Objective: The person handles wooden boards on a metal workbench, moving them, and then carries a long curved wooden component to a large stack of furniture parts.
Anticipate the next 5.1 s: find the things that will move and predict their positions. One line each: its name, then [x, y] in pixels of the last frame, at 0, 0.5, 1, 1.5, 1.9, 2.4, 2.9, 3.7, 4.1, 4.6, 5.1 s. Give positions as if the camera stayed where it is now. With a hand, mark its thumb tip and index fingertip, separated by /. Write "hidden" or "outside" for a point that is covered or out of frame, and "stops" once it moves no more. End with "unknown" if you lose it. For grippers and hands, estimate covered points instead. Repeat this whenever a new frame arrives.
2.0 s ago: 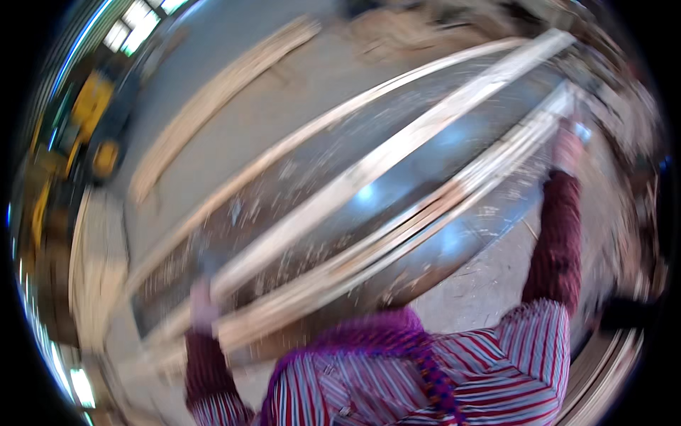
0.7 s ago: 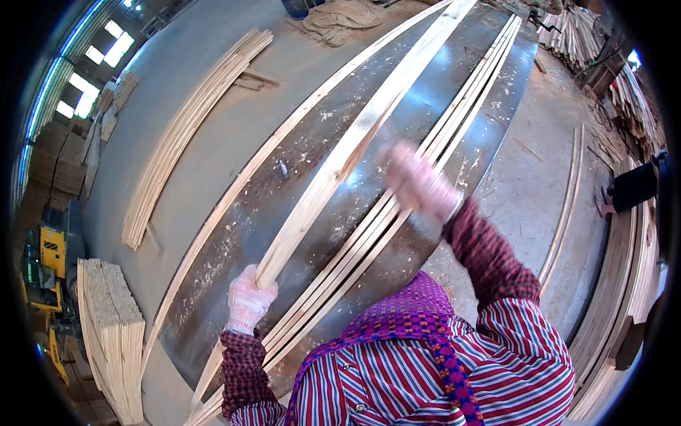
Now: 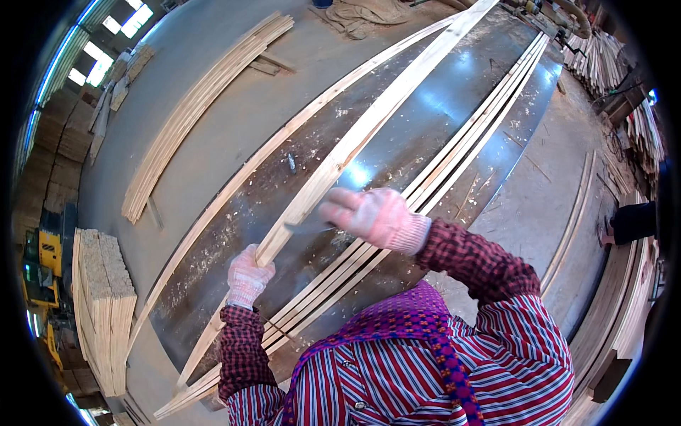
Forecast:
curved knife with wooden handle: [317, 222] [389, 151] [400, 140] [364, 186] [333, 215] [441, 151] [424, 184] [363, 150] [352, 117] stops
long pale wooden plank: [338, 160] [344, 177] [337, 184] [338, 187] [387, 161] [418, 192] [418, 192] hidden hidden hidden hidden
bundle of long wooden planks: [367, 250] [367, 250] [367, 250] [367, 250] [367, 250] [367, 250] [437, 201] [384, 252] [320, 303] [319, 299] [409, 245]
left hand: [272, 264]/[261, 252] [278, 270]/[273, 258] [274, 275]/[272, 263] [276, 272]/[275, 261] [300, 275]/[301, 265] [278, 318]/[271, 314] [338, 282]/[328, 276] [374, 298]/[345, 270] [387, 280]/[366, 248] [381, 278]/[353, 242] [369, 289]/[331, 276]
right hand: [348, 221]/[331, 206] [391, 163]/[384, 170] [397, 151]/[390, 160] [356, 208]/[357, 210] [354, 217]/[339, 207] [453, 161]/[451, 158] [431, 197]/[426, 186] [368, 153]/[365, 148] [390, 176]/[366, 147] [427, 242]/[395, 206] [419, 239]/[402, 220]

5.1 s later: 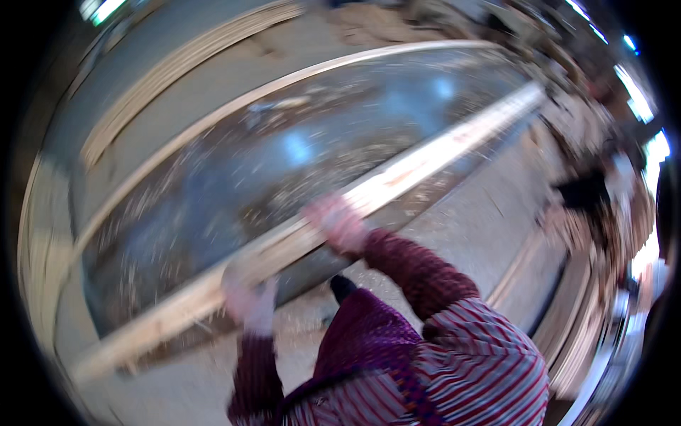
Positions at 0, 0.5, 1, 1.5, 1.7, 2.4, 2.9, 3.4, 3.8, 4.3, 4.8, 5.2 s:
bundle of long wooden planks: [309, 229] [373, 200] [390, 219] [351, 188] [346, 185] [356, 180] [351, 182] [345, 182] [297, 202] stops
long pale wooden plank: hidden hidden hidden hidden hidden hidden [370, 215] [370, 217] [229, 317] [198, 308] [189, 234] [305, 131]
left hand: [272, 277]/[234, 259] [185, 291]/[211, 296] [193, 335]/[211, 328] [179, 324]/[195, 327] [195, 331]/[170, 322] [216, 322]/[188, 282] [214, 301]/[193, 286] [211, 304]/[191, 276] [151, 332]/[136, 347] [154, 331]/[152, 325] [102, 295]/[109, 274] [98, 298]/[80, 288]
right hand: [325, 232]/[308, 211] [317, 242]/[305, 231] [370, 264]/[355, 250] [328, 252]/[304, 224] [324, 251]/[297, 220] [343, 222]/[324, 201] [338, 249]/[330, 242] [341, 257]/[331, 242] [336, 256]/[334, 254] [326, 197]/[306, 193] [317, 177]/[289, 162] [251, 165]/[236, 155]

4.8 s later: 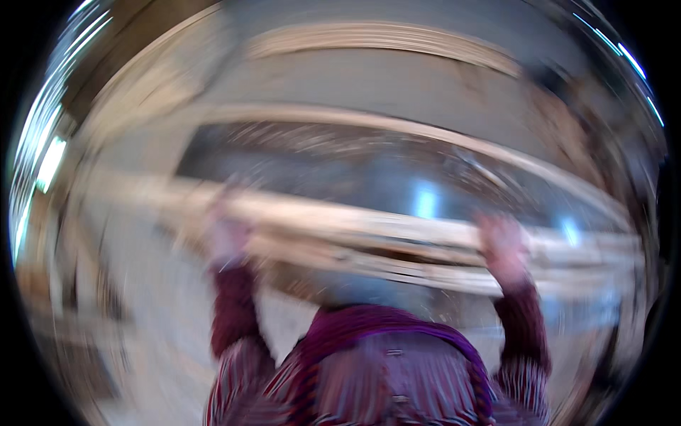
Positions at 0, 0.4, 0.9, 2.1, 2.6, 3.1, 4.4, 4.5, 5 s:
long pale wooden plank: [362, 222] [500, 200] [456, 116] [440, 143] [447, 131] [437, 140] [443, 138] stops
long pale wooden plank: [383, 121] [383, 121] [427, 127] hidden [431, 156] hidden hidden hidden hidden
left hand: [213, 209]/[232, 194] [200, 204]/[184, 183] [206, 135]/[202, 109] [289, 156]/[292, 142] [281, 136]/[283, 126] [283, 155]/[287, 141] [285, 151]/[289, 137] [278, 152]/[283, 137] [287, 155]/[292, 139]
right hand: [484, 240]/[475, 218] [446, 200]/[439, 184] [466, 131]/[467, 110] [457, 162]/[454, 151] [462, 149]/[459, 137] [453, 161]/[450, 151] stops

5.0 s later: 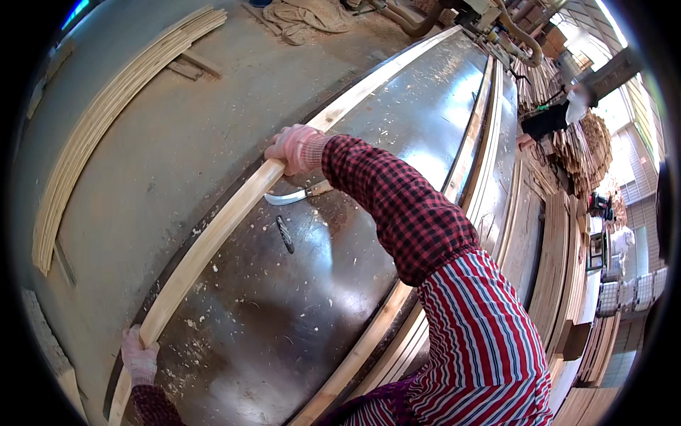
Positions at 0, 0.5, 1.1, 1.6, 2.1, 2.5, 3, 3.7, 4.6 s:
bundle of long wooden planks: [406, 309] [406, 309] [417, 301] [422, 332] [343, 393] [330, 397] [285, 422] outside outside
long pale wooden plank: [262, 181] [99, 335] stops
left hand: [156, 347]/[139, 328] [257, 413]/[232, 396] [330, 403]/[298, 395] [337, 406]/[298, 399] [344, 402]/[310, 397] [357, 412]/[318, 418] outside outside unknown
right hand: [289, 172]/[276, 161] [347, 330]/[328, 311] [358, 340]/[348, 332] [405, 333]/[371, 318] [416, 306]/[391, 291] [411, 295]/[385, 278] [302, 418]/[269, 407] outside outside

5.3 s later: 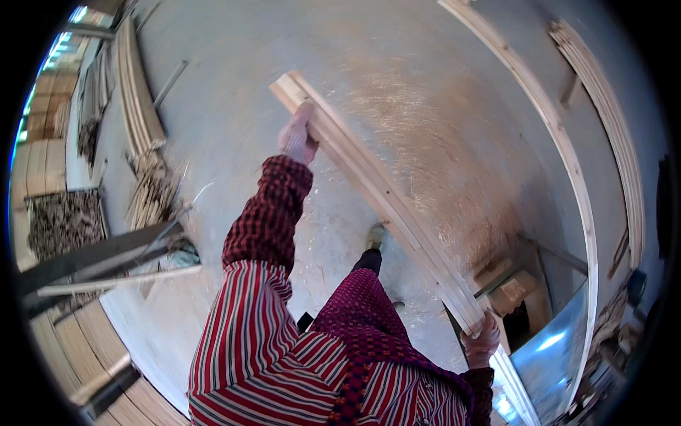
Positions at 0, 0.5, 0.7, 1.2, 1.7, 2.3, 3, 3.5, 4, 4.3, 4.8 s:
bundle of long wooden planks: [452, 293] [462, 314] [478, 340] [499, 350] [531, 358] [537, 388] [544, 390] [539, 376] [535, 377] [531, 377] [539, 386]
left hand: [303, 104]/[310, 110] [297, 115]/[302, 105] [285, 104]/[290, 104] [293, 162]/[292, 176] [506, 323]/[512, 321] [529, 385]/[552, 365] [537, 376]/[532, 364] [534, 352]/[535, 339] [515, 353]/[536, 336] [509, 353]/[522, 339] [520, 362]/[537, 346]
right hand: [464, 334]/[487, 312] [452, 330]/[469, 312] [451, 324]/[468, 304] [457, 330]/[489, 321] [417, 382]/[428, 379] [430, 403]/[432, 401] [533, 391]/[545, 389] [542, 380]/[548, 375] [533, 381]/[543, 371] [530, 379]/[540, 369] [531, 396]/[543, 392]

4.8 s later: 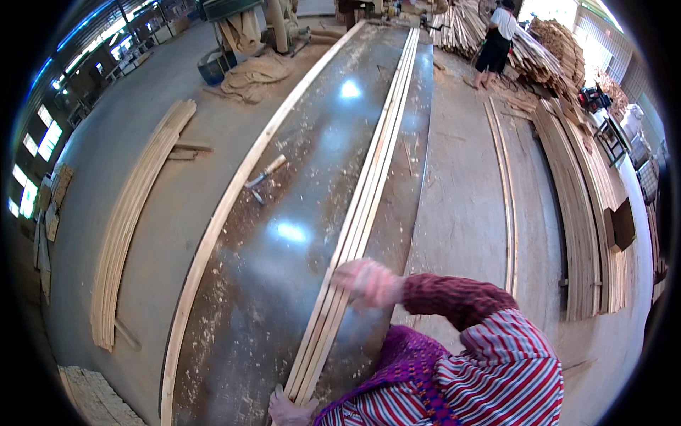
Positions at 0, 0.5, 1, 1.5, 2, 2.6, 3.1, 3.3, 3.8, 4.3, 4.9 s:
bundle of long wooden planks: [343, 266] [339, 256] [369, 171] [377, 151] [369, 172] [380, 135] [387, 101] [385, 105] [388, 86] [416, 58] [416, 58]
left hand: [305, 398]/[275, 386] [313, 348]/[280, 335] [388, 195]/[362, 174] [388, 165]/[367, 155] [384, 174]/[358, 165] [396, 124]/[366, 114] [404, 98]/[380, 89] [401, 101]/[379, 93] [399, 93]/[383, 87] [445, 11]/[441, 8] outside/[523, 3]
right hand: [353, 301]/[335, 279] [477, 310]/[482, 306] [458, 231]/[454, 224] [491, 219]/[493, 222] [473, 178]/[474, 179] [454, 138]/[453, 140] [463, 121]/[464, 126] [464, 125]/[466, 129] [464, 108]/[464, 112] [510, 141]/[514, 146] [503, 130]/[503, 134]

